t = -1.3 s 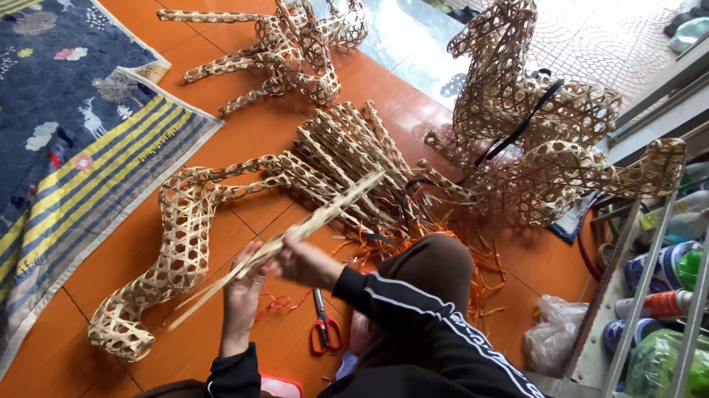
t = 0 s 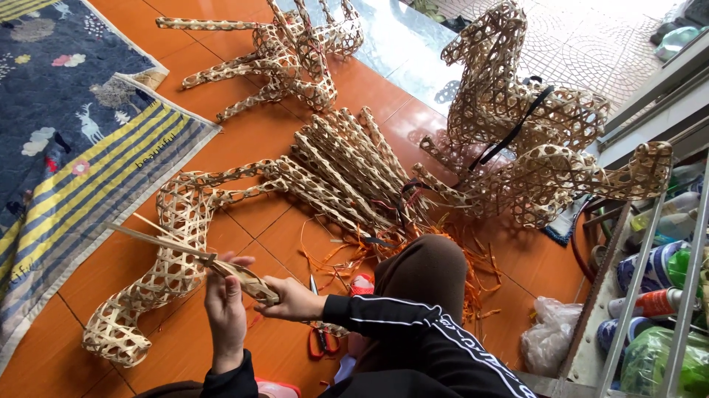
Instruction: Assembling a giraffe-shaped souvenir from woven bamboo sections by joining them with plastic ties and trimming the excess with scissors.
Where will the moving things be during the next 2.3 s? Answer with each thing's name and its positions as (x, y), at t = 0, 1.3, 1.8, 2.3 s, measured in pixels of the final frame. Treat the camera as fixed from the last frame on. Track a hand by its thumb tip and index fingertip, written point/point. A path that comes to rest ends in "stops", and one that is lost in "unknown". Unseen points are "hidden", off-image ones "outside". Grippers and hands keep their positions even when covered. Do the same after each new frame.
woven bamboo tube with loose strip ends: (246, 281) (159, 322) (159, 327) (159, 331)
left hand: (230, 278)/(233, 257) (117, 311)/(161, 321) (90, 322)/(135, 328) (73, 333)/(117, 332)
right hand: (260, 311)/(262, 299) (278, 325)/(267, 304) (282, 326)/(265, 293) (285, 321)/(272, 295)

